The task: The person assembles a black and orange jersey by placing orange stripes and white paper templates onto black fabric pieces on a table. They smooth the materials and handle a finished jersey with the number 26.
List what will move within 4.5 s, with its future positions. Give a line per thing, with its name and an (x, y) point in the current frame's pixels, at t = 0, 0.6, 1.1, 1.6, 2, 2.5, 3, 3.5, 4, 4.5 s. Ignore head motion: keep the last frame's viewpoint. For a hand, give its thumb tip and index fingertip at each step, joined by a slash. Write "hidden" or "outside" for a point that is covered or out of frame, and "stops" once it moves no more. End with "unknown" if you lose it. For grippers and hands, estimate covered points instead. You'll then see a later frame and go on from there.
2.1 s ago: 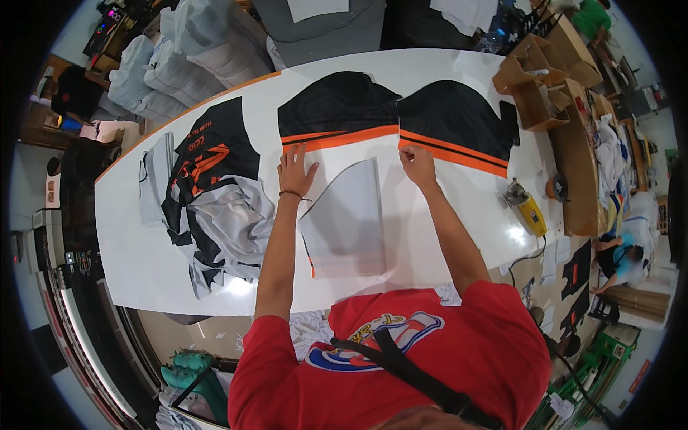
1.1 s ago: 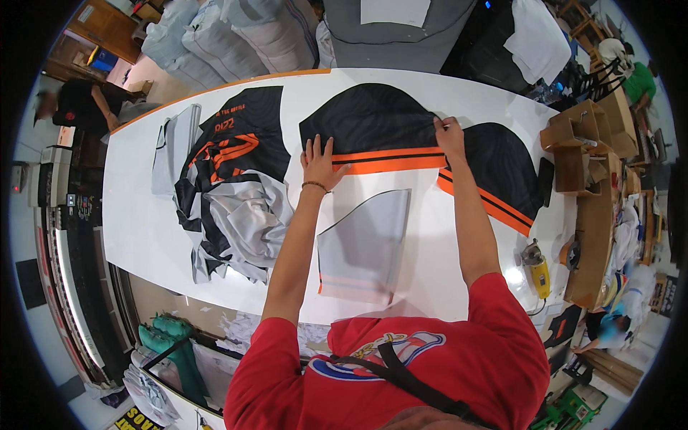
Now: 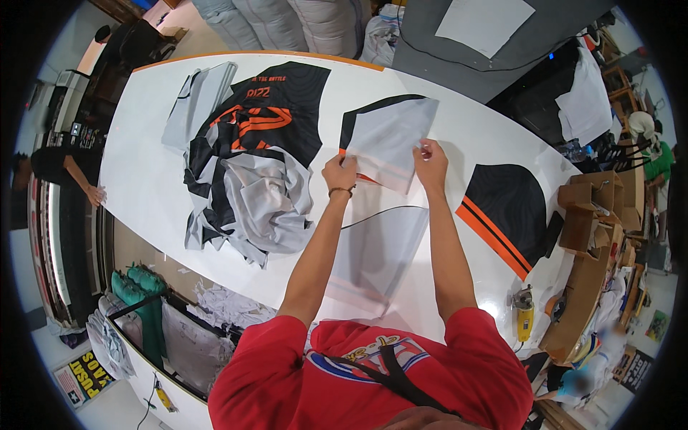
black sleeve piece with orange stripes and grey reverse: (505, 215) (505, 215) (505, 215) (505, 215) (505, 215) (505, 215) (505, 215) (502, 209) (504, 192) (493, 198)
left hand: (354, 156)/(346, 158) (348, 158)/(344, 160) (357, 123)/(348, 122) (355, 118)/(349, 118) (351, 116)/(345, 117) (346, 118)/(340, 115) (368, 167)/(361, 152) (440, 226)/(444, 211) (472, 212)/(468, 199) (466, 205)/(462, 189)
right hand: (416, 147)/(422, 140) (428, 105)/(435, 106) (422, 110)/(433, 110) (421, 110)/(434, 110) (420, 111)/(432, 110) (424, 112)/(431, 112) (431, 113)/(433, 112) (526, 261)/(535, 263) (484, 203)/(491, 193) (504, 219)/(514, 221)

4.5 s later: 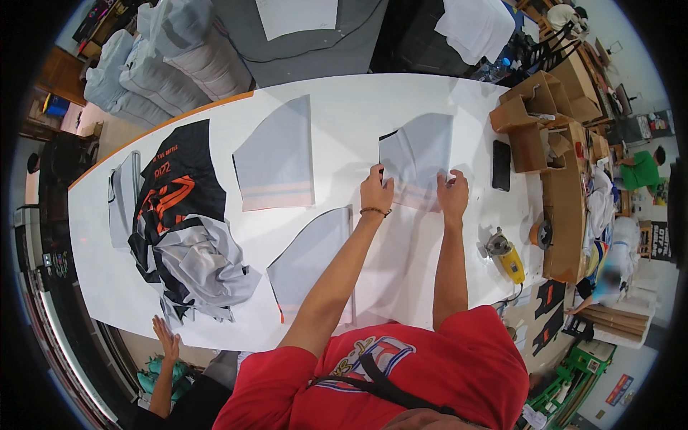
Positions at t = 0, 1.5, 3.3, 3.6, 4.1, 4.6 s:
black sleeve piece with orange stripes and grey reverse: (276, 158) (276, 158) (276, 158) (281, 158) (309, 146) (314, 147)
black sleeve piece with orange stripes and grey reverse: (417, 161) (418, 162) (282, 163) (282, 160) (308, 146) (313, 147)
left hand: (392, 181)/(381, 168) (388, 182)/(379, 175) (251, 197)/(248, 192) (290, 195)/(280, 187) (323, 195)/(318, 187) (277, 191)/(268, 180)
right hand: (440, 176)/(452, 173) (437, 175)/(450, 182) (311, 163)/(316, 149) (312, 140)/(326, 128) (350, 121)/(357, 116) (326, 114)/(341, 103)

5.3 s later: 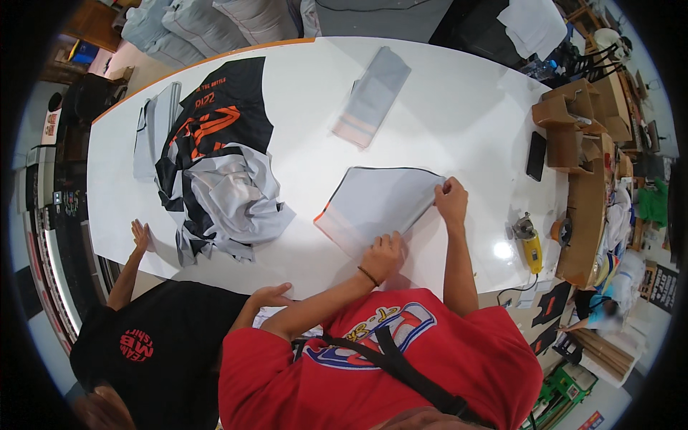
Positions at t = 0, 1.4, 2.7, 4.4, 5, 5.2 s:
black sleeve piece with orange stripes and grey reverse: (372, 97) (372, 97) (388, 164) outside hidden hidden
black sleeve piece with orange stripes and grey reverse: (372, 97) (372, 97) (388, 164) outside hidden hidden
folded grey sleeve piece with orange edge: (376, 206) (385, 162) (409, 187) outside hidden hidden
left hand: (397, 253)/(394, 232) (377, 193)/(366, 183) (401, 194)/(394, 187) (384, 260)/(382, 257) (334, 244)/(327, 242) (323, 232)/(316, 231)
right hand: (440, 186)/(445, 191) (396, 146)/(386, 142) (428, 208)/(404, 211) (395, 422)/(396, 418) (466, 271)/(466, 263) (456, 231)/(456, 225)

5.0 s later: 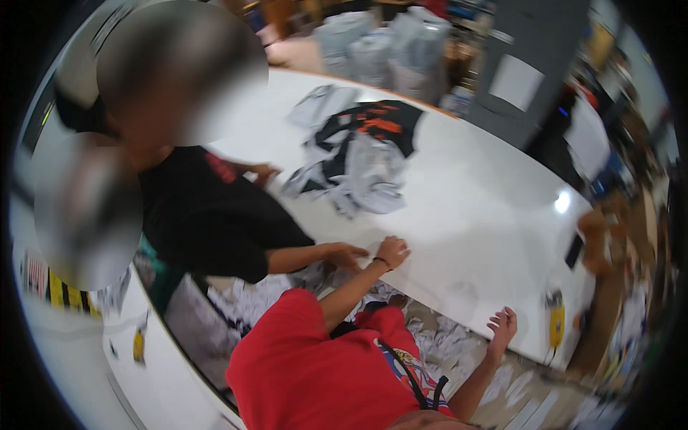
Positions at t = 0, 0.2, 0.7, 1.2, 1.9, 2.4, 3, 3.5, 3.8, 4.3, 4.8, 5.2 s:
black jersey panel with orange number 26: (374, 175) (374, 175) (374, 175) (374, 175) (374, 175) (372, 173) (400, 205) (418, 212) (439, 225) (421, 218) (406, 207) (412, 236)
left hand: (410, 252)/(404, 249) (408, 237)/(402, 235) (410, 230)/(404, 228) (410, 229)/(406, 228) (407, 223)/(401, 222) (350, 165)/(338, 159) (452, 271)/(450, 270) (462, 258)/(463, 255) (456, 253)/(460, 248) (356, 189)/(362, 176) (319, 190)/(323, 177) (353, 221)/(355, 214)
right hand: (503, 311)/(503, 308) (503, 281)/(502, 280) (506, 278)/(507, 284) (506, 280)/(507, 287) (505, 281)/(504, 291) (505, 281)/(503, 290) (449, 258)/(458, 239) (466, 240)/(466, 233) (489, 243)/(493, 238) (498, 227)/(503, 230) (525, 226)/(523, 211) (520, 232)/(520, 222)

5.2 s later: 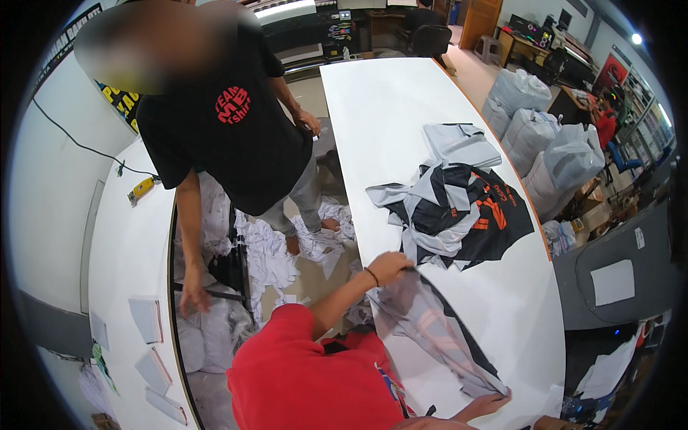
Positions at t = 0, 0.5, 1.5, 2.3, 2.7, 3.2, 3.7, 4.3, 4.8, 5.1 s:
black jersey panel with orange number 26: (435, 328) (425, 355) (432, 348) (465, 329) (555, 313) (508, 305) (471, 304) (452, 313) (468, 366) (477, 355)
left hand: (409, 273)/(416, 268) (395, 298)/(399, 290) (406, 293)/(405, 286) (444, 237)/(449, 230) (486, 249)/(498, 253) (418, 347)/(433, 358) (381, 268)/(383, 261) (445, 381)/(449, 378) (500, 343)/(484, 332) (532, 280)/(516, 279)
right hand: (498, 402)/(507, 395) (461, 396)/(469, 396) (468, 384)/(478, 383) (529, 389)/(531, 384) (599, 392)/(607, 379) (472, 392)/(479, 391) (468, 372)/(489, 365) (435, 380)/(467, 367) (510, 417)/(517, 415) (548, 401)/(553, 393)

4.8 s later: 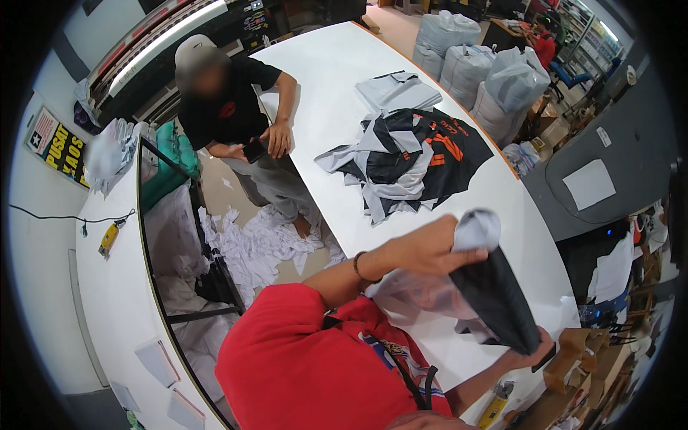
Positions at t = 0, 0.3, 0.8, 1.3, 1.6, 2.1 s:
black jersey panel with orange number 26: (468, 296) (472, 283) (575, 248) (509, 256) (503, 270) (481, 279)
left hand: (486, 259)/(467, 255) (498, 193)/(482, 197) (543, 171)/(546, 175) (427, 244)/(428, 234) (405, 256)/(408, 251) (374, 279)/(376, 275)
right hand: (531, 331)/(538, 327) (563, 305)/(565, 296) (604, 343)/(613, 329) (464, 353)/(480, 334) (454, 362)/(464, 352) (466, 372)/(468, 372)

